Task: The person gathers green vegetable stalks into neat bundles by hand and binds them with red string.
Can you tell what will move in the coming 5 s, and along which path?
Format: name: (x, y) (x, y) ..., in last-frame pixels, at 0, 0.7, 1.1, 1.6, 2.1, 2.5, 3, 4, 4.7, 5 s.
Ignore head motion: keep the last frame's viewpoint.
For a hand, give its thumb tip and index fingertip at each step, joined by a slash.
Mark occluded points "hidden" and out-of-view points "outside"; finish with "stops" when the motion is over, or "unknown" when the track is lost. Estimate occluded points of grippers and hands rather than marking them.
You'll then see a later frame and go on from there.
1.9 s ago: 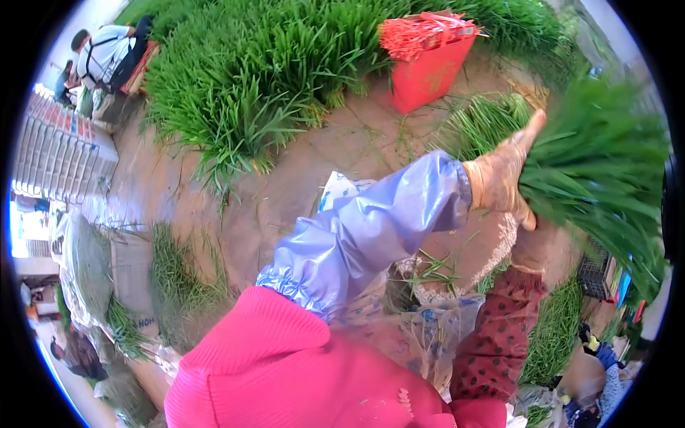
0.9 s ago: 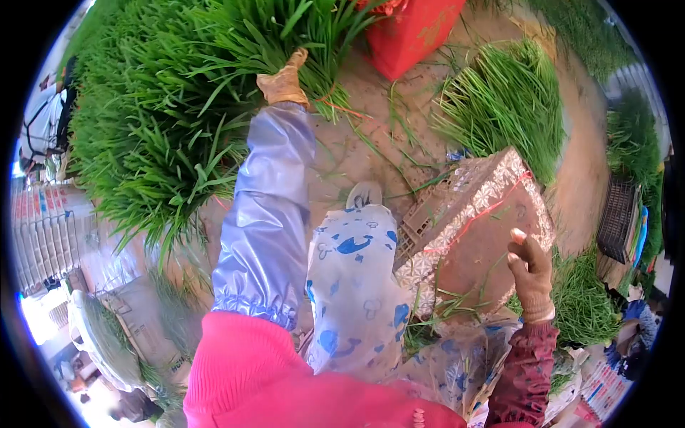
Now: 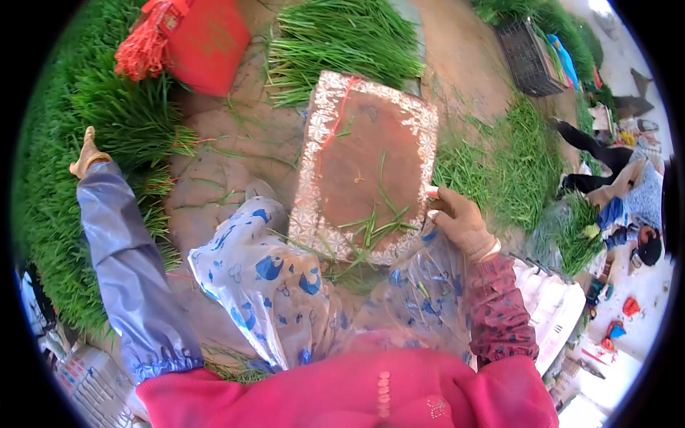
loose bunch of green chives with pale ends: hidden hidden hidden hidden hidden hidden hidden (302, 53) (306, 53) (315, 48)
left hand: (90, 126)/(77, 160) (280, 121)/(279, 121) (297, 105)/(297, 108) (284, 70)/(286, 78) (284, 82)/(283, 87) (282, 87)/(284, 94) (283, 84)/(285, 89) (283, 83)/(288, 83) (286, 78)/(277, 85) (286, 68)/(267, 57)
right hand: (434, 213)/(433, 190) (360, 63)/(358, 44) (295, 54)/(294, 36) (303, 73)/(288, 60) (294, 74)/(283, 64) (258, 53)/(261, 49) (244, 46)/(243, 45) (287, 48)/(286, 41) (290, 52)/(286, 43) (302, 46)/(297, 34)

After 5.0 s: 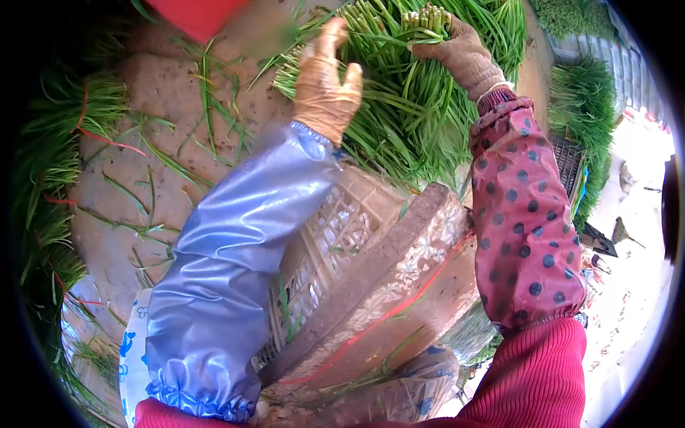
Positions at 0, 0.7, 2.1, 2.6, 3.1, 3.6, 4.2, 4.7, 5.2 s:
loose bunch of green chives with pale ends: (426, 70) (390, 87) (488, 109) (601, 177) (516, 211) (581, 170) (583, 274) hidden outside
left hand: (351, 67)/(332, 21) (368, 34)/(360, 27) (347, 75)/(361, 55) (366, 93)/(395, 71) (438, 59)/(431, 33) (338, 85)/(344, 60) (315, 147)/(349, 120) outside outside
right hand: (409, 48)/(414, 17) (374, 77)/(373, 30) (513, 73)/(502, 54) (630, 177)/(638, 128) (473, 247)/(491, 219) unknown

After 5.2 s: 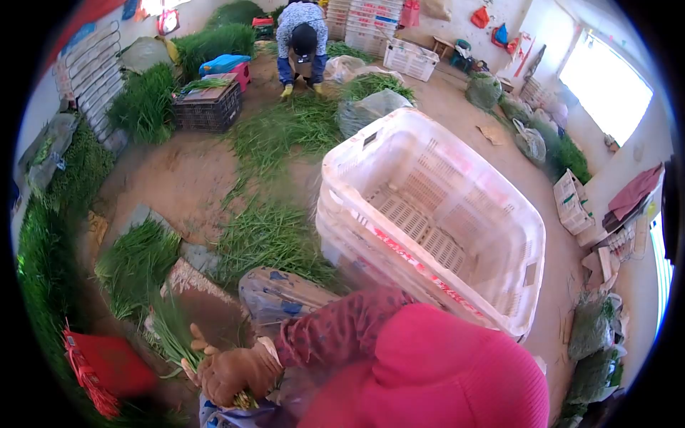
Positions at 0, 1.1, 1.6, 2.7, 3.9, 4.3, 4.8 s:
loose bunch of green chives with pale ends: (193, 348) (130, 301) (147, 309) (209, 361) (243, 381) (241, 389) (242, 392)
small handful of stray chive leaves: hidden hidden hidden hidden (214, 251) (192, 300) (195, 273)
left hand: (177, 371)/(191, 334) (161, 314)/(136, 296) (162, 312)/(145, 294) (197, 364)/(206, 343) outside/(276, 406) outside/(279, 419) outside/(275, 419)
right hand: (229, 408)/(226, 406) (145, 327)/(136, 309) (149, 330)/(144, 316) (226, 387)/(210, 384) (205, 259)/(204, 266) (205, 322)/(193, 303) (197, 280)/(197, 268)

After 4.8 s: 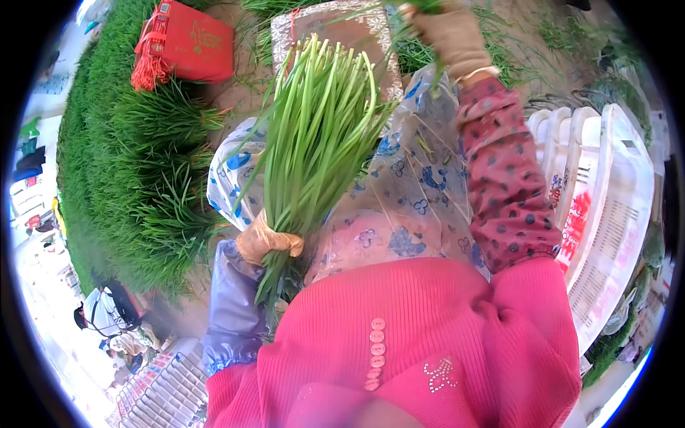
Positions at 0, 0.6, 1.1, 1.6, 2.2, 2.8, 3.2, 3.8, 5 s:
loose bunch of green chives with pale ends: (310, 155) (314, 144) (320, 157) (326, 159) (329, 158) (328, 157) (318, 147) (292, 156) (284, 152)
small handful of stray chive leaves: (412, 9) (380, 49) (337, 71) outside hidden hidden hidden hidden hidden
left hand: (298, 244)/(306, 212) (302, 245)/(313, 209) (312, 233)/(316, 208) (312, 231)/(317, 199) (313, 226)/(320, 199) (299, 201)/(308, 155) (271, 194)/(292, 150) (254, 181)/(279, 137) (234, 189)/(234, 158)
right hand: (409, 14)/(417, 8) (383, 80)/(378, 57) (350, 85)/(359, 73) (459, 22)/(465, 18) (372, 48)/(363, 38) (363, 104)/(342, 89) (480, 32)/(476, 20) (382, 117)/(374, 110) (466, 21)/(453, 13)

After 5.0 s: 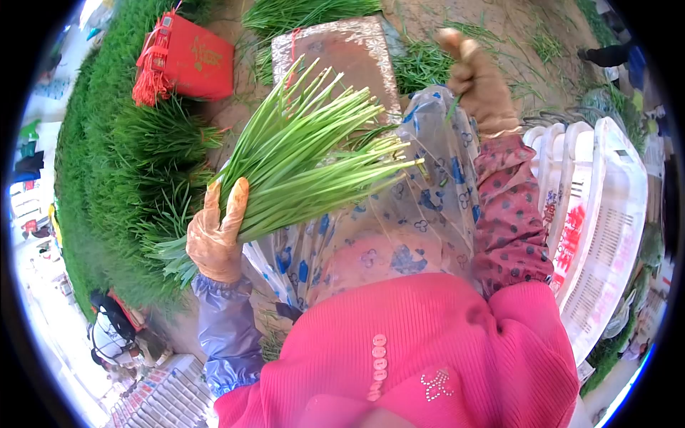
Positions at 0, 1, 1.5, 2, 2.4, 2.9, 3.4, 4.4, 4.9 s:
loose bunch of green chives with pale ends: (289, 177) (272, 189) (310, 180) (276, 144) (278, 147) (298, 160) (238, 155) (323, 176) outside
left hand: (239, 212)/(241, 181) (230, 213)/(257, 187) (243, 208)/(264, 189) (252, 216)/(246, 198) (276, 229)/(275, 203) (289, 235)/(289, 214) (248, 227)/(255, 205) (316, 255)/(313, 219) (298, 212)/(269, 148)
right hand: (466, 47)/(452, 38) (369, 15)/(370, 16) (360, 109)/(342, 90) (448, 74)/(441, 38) (341, 35)/(336, 29) (304, 55)/(297, 42) (448, 41)/(442, 31) (363, 106)/(316, 73) unknown

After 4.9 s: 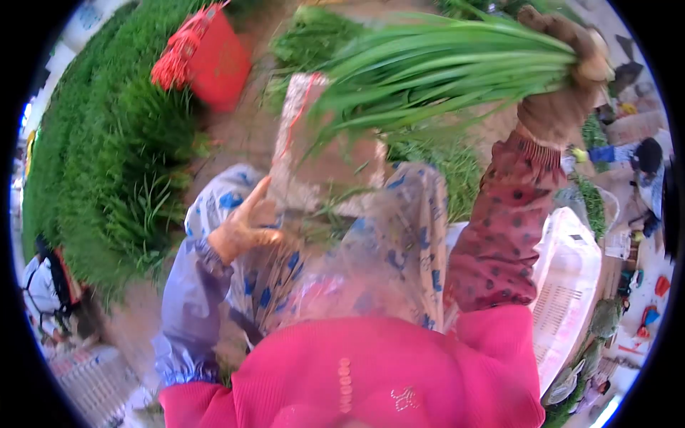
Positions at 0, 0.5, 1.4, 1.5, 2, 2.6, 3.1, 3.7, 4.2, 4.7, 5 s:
loose bunch of green chives with pale ends: (460, 66) (325, 129) (219, 139) (188, 131) (303, 49) (360, 83) (332, 112) (336, 114) (333, 113) (318, 108) (317, 108)
piece of red string: (296, 118) (296, 118) (296, 118) (296, 118) (304, 115) (309, 113) (326, 152) stops
left hand: (280, 242)/(268, 177) (224, 159)/(278, 28) (218, 78)/(209, 45) (157, 53)/(149, 27) outside (321, 132)/(301, 112) (328, 181)/(333, 159) (282, 129)/(286, 134) (208, 146)/(208, 132) (275, 115)/(281, 87) (277, 101)/(283, 73)
right hand: (559, 11)/outside (290, 26)/(284, 11) (277, 187)/(264, 123) (311, 208)/(292, 165) (294, 79)/(311, 13) (365, 89)/(364, 69) (318, 125)/(321, 99) (324, 128)/(321, 100) (323, 129)/(322, 103) (321, 119)/(314, 94) (321, 119)/(313, 96)

